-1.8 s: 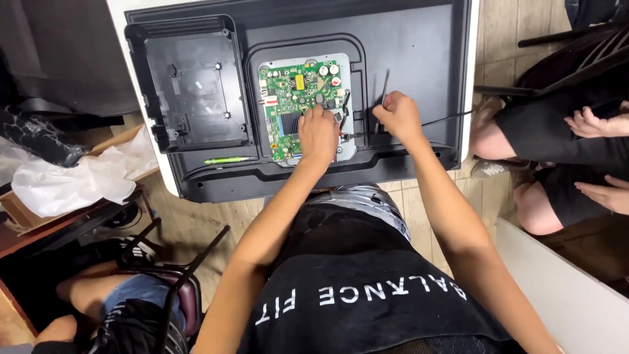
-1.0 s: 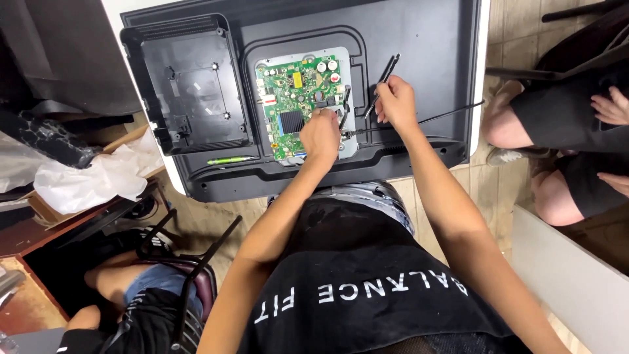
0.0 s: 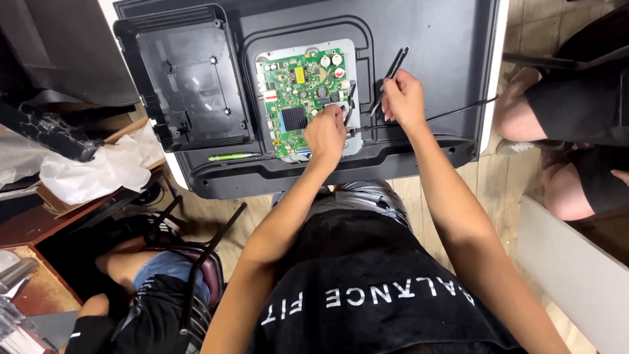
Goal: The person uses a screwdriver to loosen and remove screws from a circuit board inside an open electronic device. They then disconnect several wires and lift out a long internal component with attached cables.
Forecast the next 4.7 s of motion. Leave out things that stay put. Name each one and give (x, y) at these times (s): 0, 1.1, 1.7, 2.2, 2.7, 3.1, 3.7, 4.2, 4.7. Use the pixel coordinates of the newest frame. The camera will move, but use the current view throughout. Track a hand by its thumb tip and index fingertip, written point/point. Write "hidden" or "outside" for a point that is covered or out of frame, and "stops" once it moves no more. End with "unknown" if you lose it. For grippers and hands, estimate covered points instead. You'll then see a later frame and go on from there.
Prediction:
left hand: (342, 113)/(340, 117) (335, 112)/(339, 116) (342, 115)/(338, 119) (346, 118)/(335, 119) (343, 118)/(338, 121) (341, 120)/(340, 122) (334, 126)/(340, 121) (314, 151)/(311, 132) (308, 161)/(307, 160)
right hand: (387, 84)/(382, 92) (388, 86)/(385, 94) (389, 88)/(388, 96) (389, 90)/(384, 97) (386, 90)/(382, 98) (362, 113)/(360, 107) (344, 112)/(345, 113) (347, 122)/(348, 122) (341, 132)/(341, 129)

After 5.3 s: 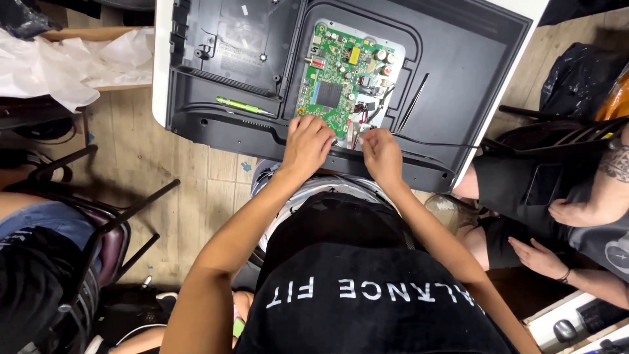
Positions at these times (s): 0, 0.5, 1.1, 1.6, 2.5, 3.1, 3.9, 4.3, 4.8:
strip of pale tape: (356, 139) (356, 139) (358, 140) (359, 140) (368, 156) (364, 159) (358, 141) outside hidden
left hand: (331, 136)/(330, 139) (342, 139)/(337, 124) (339, 136)/(329, 133) (338, 134)/(326, 138) (337, 135)/(326, 133) (358, 149)/(358, 144) (349, 134)/(350, 127) outside outside
right hand: (364, 142)/(366, 139) (360, 138)/(374, 138) (364, 137)/(376, 141) (363, 137)/(370, 147) (363, 165)/(371, 174) (369, 162)/(376, 173) (361, 147)/(367, 130) (379, 123)/(376, 125) (363, 126)/(373, 124)

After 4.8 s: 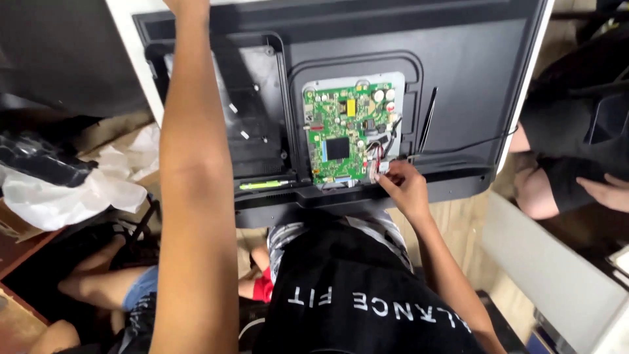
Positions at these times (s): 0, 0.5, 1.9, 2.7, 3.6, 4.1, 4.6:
left hand: (258, 6)/outside (275, 60)/(275, 51) (373, 173)/(372, 172) (380, 186)/(371, 185) (380, 193)/(372, 188) (377, 192)/(367, 189) (376, 189)/(364, 193)
right hand: (380, 176)/(389, 170) (372, 185)/(380, 183) (390, 189)/(390, 176) (415, 199)/(413, 192) (392, 194)/(389, 180) (401, 177)/(393, 170) (388, 169)/(383, 164)

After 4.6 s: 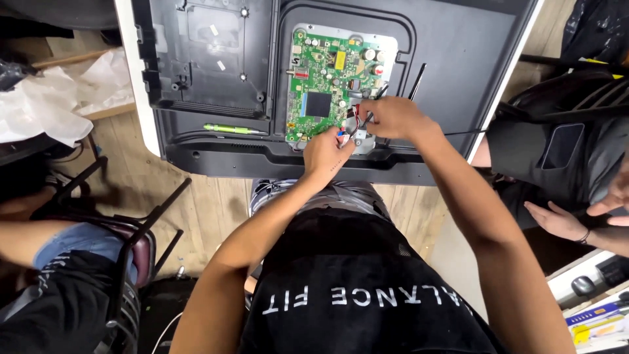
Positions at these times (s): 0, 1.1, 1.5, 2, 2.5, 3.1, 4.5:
red and white wire bundle: (355, 120) (355, 127) (356, 127) (355, 124) (350, 138) (368, 157) (373, 144)
left hand: (354, 144)/(340, 148) (352, 151)/(339, 154) (355, 151)/(342, 154) (350, 148)/(342, 147) (357, 151)/(344, 154) (362, 170)/(364, 160) (365, 138)/(366, 136)
right hand: (368, 126)/(365, 121) (366, 122)/(363, 122) (368, 123)/(361, 117) (374, 122)/(366, 117) (356, 146)/(350, 137) (372, 156)/(368, 167) (378, 139)/(376, 137)

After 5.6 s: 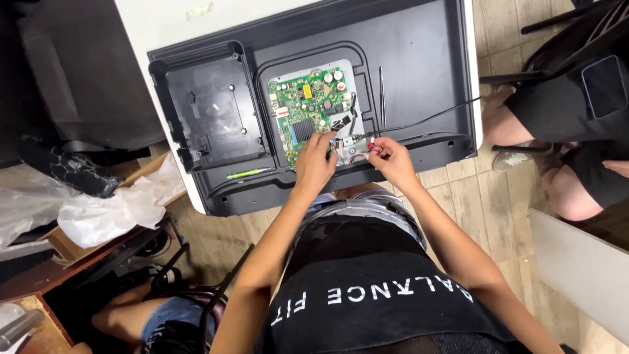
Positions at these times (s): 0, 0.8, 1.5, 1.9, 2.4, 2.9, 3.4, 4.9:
long black speaker housing: (342, 177) (342, 177) (339, 195) (340, 203) (340, 212) (316, 178) (279, 169) (177, 148)
red and white wire bundle: (366, 153) (358, 169) (359, 197) (363, 211) (357, 219) (321, 227) (291, 220) (157, 212)
left hand: (333, 150)/(335, 135) (316, 165)/(310, 154) (319, 196)/(325, 183) (325, 204)/(327, 197) (316, 221)/(319, 210) (259, 218)/(262, 205) (218, 211)/(220, 209) (125, 220)/(86, 195)
right hand: (368, 155)/(371, 144) (352, 165)/(351, 162) (355, 192)/(353, 191) (361, 209)/(357, 210) (355, 217)/(347, 212) (379, 220)/(363, 186) (345, 155)/(326, 140) (193, 174)/(190, 130)

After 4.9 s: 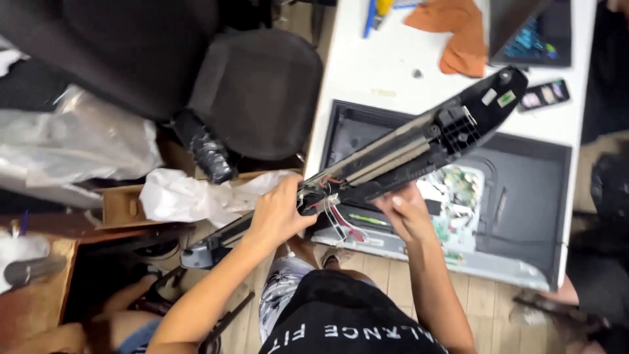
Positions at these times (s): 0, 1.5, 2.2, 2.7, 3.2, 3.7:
long black speaker housing: (352, 178) (324, 121) (338, 136) (347, 132) (344, 129) (339, 124)
red and white wire bundle: (340, 221) (286, 141) (306, 165) (313, 171) (313, 174) (312, 176)
thin small stick: hidden (379, 124) (410, 160) (411, 167) (403, 172) (493, 271)
left hand: (314, 216)/(300, 182) (250, 136)/(236, 113) (272, 152)/(255, 123) (283, 148)/(257, 122) (282, 146)/(258, 120) (282, 146)/(260, 114)
right hand: (392, 204)/(392, 171) (374, 115)/(382, 120) (420, 165)/(423, 164) (430, 179)/(429, 178) (425, 184)/(426, 181) (504, 283)/(517, 283)

